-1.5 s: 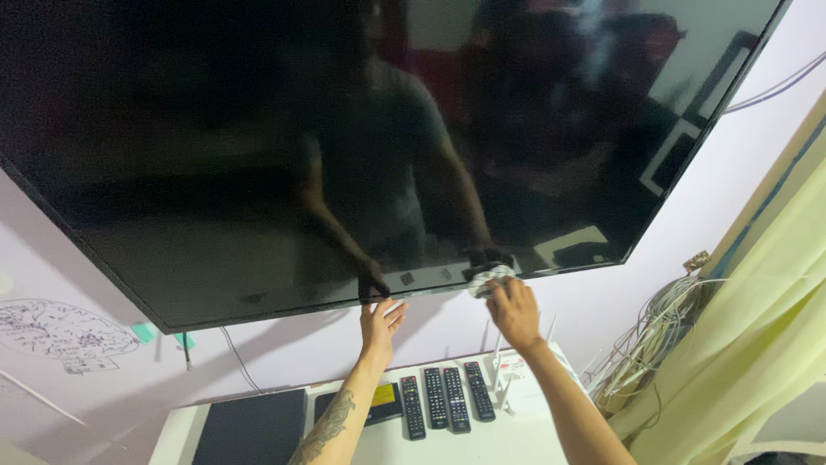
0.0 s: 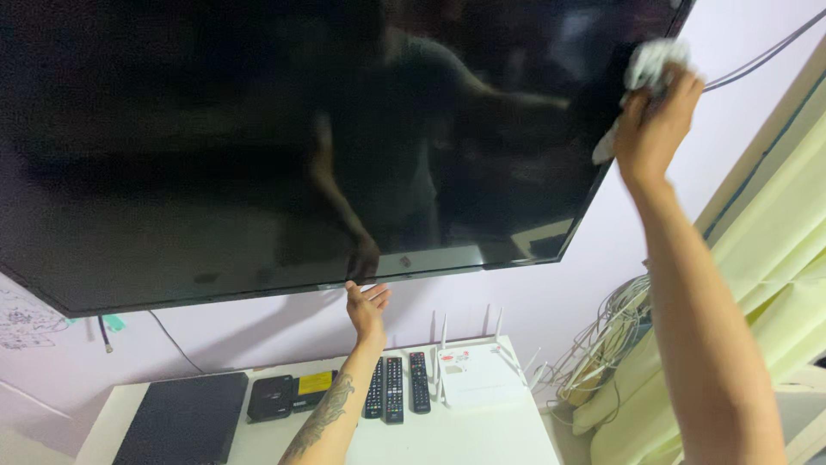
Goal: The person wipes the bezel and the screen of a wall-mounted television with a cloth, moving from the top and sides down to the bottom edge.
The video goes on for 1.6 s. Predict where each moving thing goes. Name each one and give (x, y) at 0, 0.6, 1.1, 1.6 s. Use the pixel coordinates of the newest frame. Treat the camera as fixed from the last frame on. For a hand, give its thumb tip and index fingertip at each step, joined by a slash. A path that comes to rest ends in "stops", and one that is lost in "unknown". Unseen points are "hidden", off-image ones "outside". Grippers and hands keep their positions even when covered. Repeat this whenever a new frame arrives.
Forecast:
crumpled white and grey cloth: (652, 70) (549, 254) (559, 275) (616, 145)
left hand: (348, 284)/(366, 283) (360, 280)/(358, 278) (385, 288)/(373, 281) (398, 284)/(380, 271)
right hand: (647, 105)/(665, 71) (544, 267)/(558, 249) (571, 274)/(575, 263) (611, 165)/(636, 142)

